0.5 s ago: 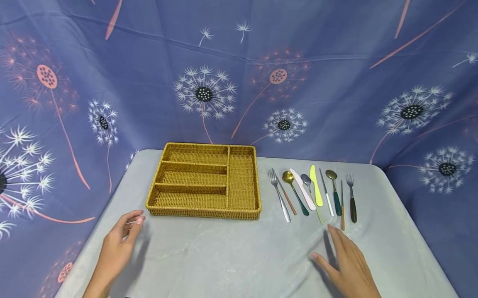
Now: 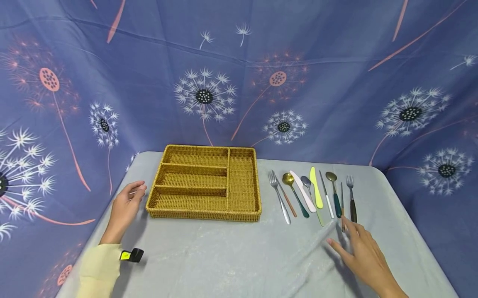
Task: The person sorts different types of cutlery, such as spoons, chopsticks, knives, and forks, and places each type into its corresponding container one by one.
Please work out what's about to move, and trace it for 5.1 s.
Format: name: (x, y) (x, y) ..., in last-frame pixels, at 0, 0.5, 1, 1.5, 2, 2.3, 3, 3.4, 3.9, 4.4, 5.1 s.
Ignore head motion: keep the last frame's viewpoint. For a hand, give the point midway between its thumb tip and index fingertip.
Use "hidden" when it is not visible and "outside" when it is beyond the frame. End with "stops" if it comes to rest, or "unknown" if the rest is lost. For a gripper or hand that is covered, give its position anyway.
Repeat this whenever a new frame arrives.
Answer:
fork with dark wooden handle: (352, 199) (352, 199) (352, 199) (351, 198) (352, 201) (353, 204) (344, 206) (320, 200) (285, 195) (251, 196) (211, 199)
left hand: (145, 184) (158, 170) unknown
right hand: (342, 229) (358, 214) (362, 204) (361, 204) (363, 207) (365, 212) (355, 213) (332, 211) (298, 206) (265, 202) (228, 202)

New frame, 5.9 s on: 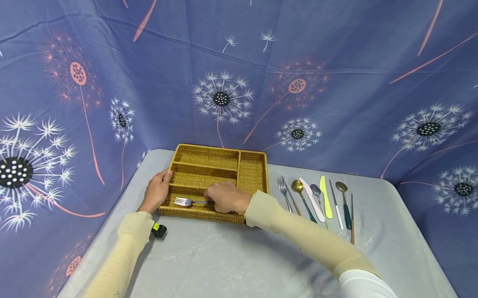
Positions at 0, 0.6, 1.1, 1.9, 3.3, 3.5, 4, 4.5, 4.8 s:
right hand: (218, 205) (216, 206) (218, 206) (213, 207) (283, 238) (293, 242) (319, 252) (358, 227) (362, 213)

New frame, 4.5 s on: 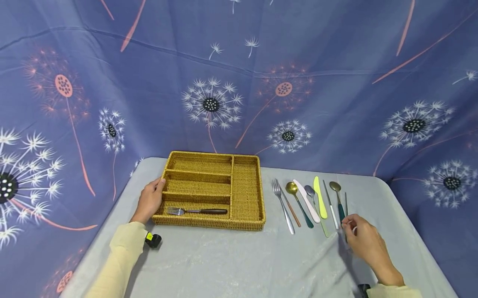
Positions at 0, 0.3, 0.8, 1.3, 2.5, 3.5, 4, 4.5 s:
metal chopstick with brown handle: (347, 211) (347, 211) (345, 217) (346, 217) (347, 221) (358, 235) (363, 242) (362, 248)
right hand: (352, 226) (355, 211) (355, 211) (356, 215) (357, 228) (368, 247) (372, 254) (370, 260)

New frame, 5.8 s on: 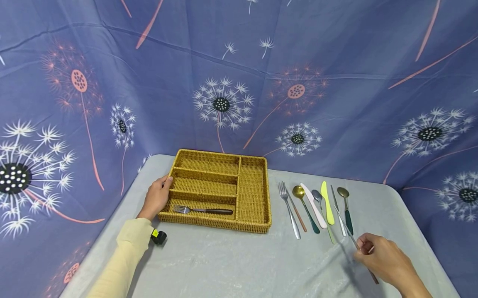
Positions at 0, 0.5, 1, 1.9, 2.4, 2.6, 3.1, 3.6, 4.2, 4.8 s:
metal chopstick with brown handle: (358, 248) (336, 229) (305, 210) (252, 188) (224, 184) (215, 183) (212, 187) (210, 192) (205, 194) (205, 194)
right hand: (364, 256) (344, 237) (314, 219) (261, 191) (234, 188) (227, 186) (217, 186) (218, 189) (225, 188) (265, 200)

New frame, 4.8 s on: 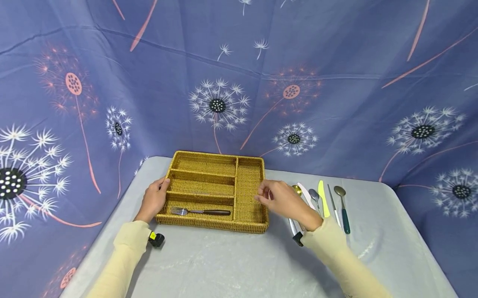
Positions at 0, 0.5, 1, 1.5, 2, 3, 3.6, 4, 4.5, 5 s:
dull gold spoon with green handle: (344, 209) (344, 209) (344, 209) (344, 209) (344, 209) (344, 208) (349, 217) (351, 225) (355, 235) (361, 248)
right hand: (262, 200) (297, 219) (313, 238) (340, 243) (357, 220) (353, 216) (358, 225) (361, 234) (365, 247) (372, 262)

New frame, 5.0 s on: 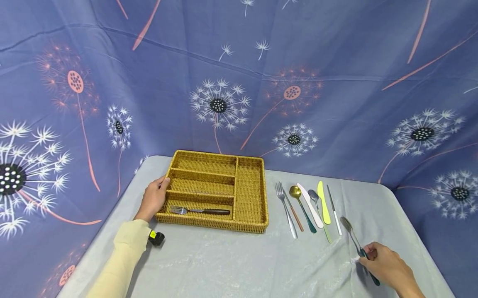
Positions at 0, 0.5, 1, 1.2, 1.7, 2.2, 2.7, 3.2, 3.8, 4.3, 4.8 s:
dull gold spoon with green handle: (360, 249) (355, 239) (319, 207) (302, 195) (257, 176) (226, 163) (210, 162) (210, 169) stops
right hand: (370, 263) (362, 249) (328, 215) (311, 202) (265, 179) (235, 166) (221, 161) (219, 162) (219, 163) (220, 169) (255, 195)

